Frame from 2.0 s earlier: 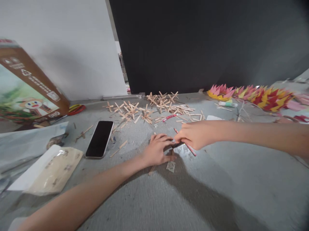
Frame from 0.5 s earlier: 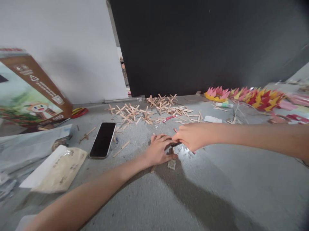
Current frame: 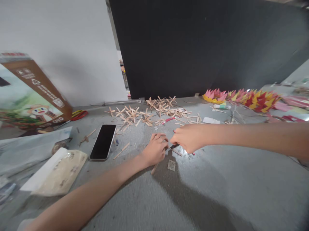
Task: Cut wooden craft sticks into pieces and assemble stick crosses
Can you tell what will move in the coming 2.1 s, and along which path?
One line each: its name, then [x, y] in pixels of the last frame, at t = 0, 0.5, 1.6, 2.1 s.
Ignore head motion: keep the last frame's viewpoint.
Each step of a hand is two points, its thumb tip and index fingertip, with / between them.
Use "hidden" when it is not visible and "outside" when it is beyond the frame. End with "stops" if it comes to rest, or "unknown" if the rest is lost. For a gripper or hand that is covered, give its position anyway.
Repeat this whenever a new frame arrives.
left hand: [167, 150]/[174, 151] [166, 152]/[175, 155] [168, 151]/[173, 157] [180, 161]/[182, 143]

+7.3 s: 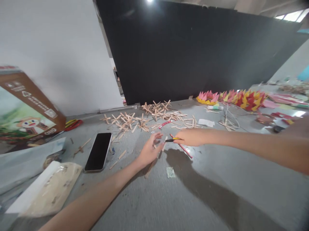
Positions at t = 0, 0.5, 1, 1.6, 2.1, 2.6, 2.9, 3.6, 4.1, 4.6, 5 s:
yellow and black utility knife: [177, 139] [173, 142] [173, 145] [177, 148] [174, 152] [174, 153] [173, 152] [172, 149] [175, 144] [179, 139] [179, 138]
wooden craft stick: [164, 144] [159, 140] [161, 139] [161, 139] [159, 137] [159, 137] [159, 137] [159, 136] [160, 137] [168, 145] [169, 146]
left hand: [170, 145]/[168, 135] [166, 146]/[168, 150] [165, 143]/[164, 154] [165, 141]/[164, 153] [163, 140]/[163, 152] [163, 140]/[162, 152] [163, 141]/[163, 152] [163, 139]/[163, 150] [162, 140]/[160, 151] [170, 148]/[166, 160] [171, 152]/[169, 159]
right hand: [179, 143]/[187, 147] [177, 146]/[176, 145] [177, 148]/[179, 151] [173, 145]/[179, 152] [169, 147]/[174, 154] [170, 145]/[171, 153] [169, 147]/[174, 154] [172, 148]/[177, 156] [176, 143]/[176, 151] [175, 141]/[177, 143] [174, 140]/[184, 149]

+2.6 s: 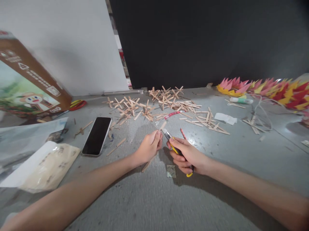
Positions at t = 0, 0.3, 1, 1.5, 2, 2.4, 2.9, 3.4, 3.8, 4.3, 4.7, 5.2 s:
yellow and black utility knife: [177, 150] [176, 148] [176, 144] [180, 139] [186, 134] [186, 134] [185, 134] [185, 134] [181, 139] [200, 138] [192, 151] [193, 151]
wooden craft stick: [162, 128] [162, 128] [162, 127] [162, 128] [171, 139] [172, 141] [171, 144] [172, 145] [173, 152] stops
left hand: [166, 132]/[164, 145] [166, 133]/[165, 145] [166, 132]/[165, 144] [164, 133]/[161, 145] [173, 143]/[167, 156] [174, 148]/[170, 155] [174, 152]/[170, 162] [175, 153]/[170, 162] [181, 159]/[174, 155] [183, 163]/[180, 150] [182, 167]/[181, 149] [183, 167]/[181, 149]
right hand: [173, 140]/[174, 149] [173, 142]/[177, 150] [175, 144]/[181, 153] [181, 139]/[181, 147] [181, 136]/[183, 139] [179, 135]/[190, 146] [180, 137]/[187, 144] [180, 137]/[187, 145] [177, 144]/[186, 149] [202, 143]/[196, 142] [197, 155]/[188, 153] [197, 156]/[189, 154]

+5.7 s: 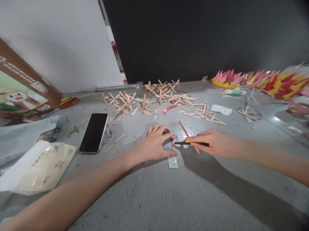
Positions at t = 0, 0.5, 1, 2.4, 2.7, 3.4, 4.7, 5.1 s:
yellow and black utility knife: [192, 142] [191, 142] [180, 140] [176, 139] [180, 138] [174, 138] hidden [172, 138]
right hand: [197, 146]/[189, 146] [197, 146]/[190, 145] [193, 144]/[200, 149] [191, 141]/[193, 144] [191, 141]/[197, 145] [188, 145]/[189, 145] unknown

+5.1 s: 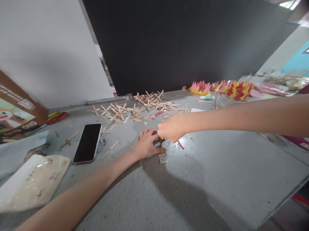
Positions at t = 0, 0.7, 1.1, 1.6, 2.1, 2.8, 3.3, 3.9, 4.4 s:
yellow and black utility knife: [161, 139] [163, 137] [181, 132] [182, 142] [183, 143] [183, 144] [180, 134] [176, 130] [179, 127]
wooden craft stick: [162, 145] [160, 144] [163, 123] [167, 132] [171, 131] [173, 130] [162, 126] [165, 141] [165, 145]
left hand: [171, 153]/[168, 141] [171, 148]/[168, 138] [149, 128]/[152, 128] [155, 130]/[158, 141] [164, 132]/[167, 144] [167, 134]/[171, 141] [163, 133]/[167, 137] [170, 146]/[169, 149] [170, 150]/[171, 141]
right hand: [176, 140]/[175, 141] [175, 139]/[180, 140] [180, 127]/[179, 134] [179, 137]/[181, 148] [180, 138]/[181, 149] [179, 138]/[181, 149] [181, 127]/[177, 134] [173, 134]/[174, 136] [178, 131]/[174, 128]

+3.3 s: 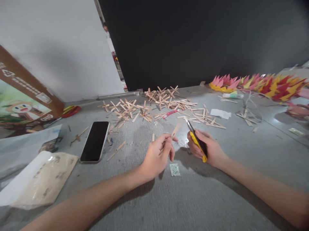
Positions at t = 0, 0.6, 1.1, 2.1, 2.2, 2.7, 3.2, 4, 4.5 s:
yellow and black utility knife: [197, 141] [191, 136] [196, 133] [194, 147] [194, 147] [180, 144] [176, 145] stops
wooden craft stick: [176, 130] [178, 147] [177, 150] [176, 152] [176, 152] [176, 153] [174, 153] stops
left hand: [176, 140]/[181, 144] [183, 153]/[182, 156] [182, 157]/[184, 147] [186, 163]/[184, 149] [185, 163]/[184, 149] [187, 163]/[183, 144] stops
right hand: [199, 132]/[193, 140] [188, 140]/[188, 142] [196, 138]/[190, 133] [199, 150]/[193, 149] [199, 149]/[193, 149] [194, 144]/[198, 146] [188, 145]/[187, 145] [191, 144]/[191, 145] unknown

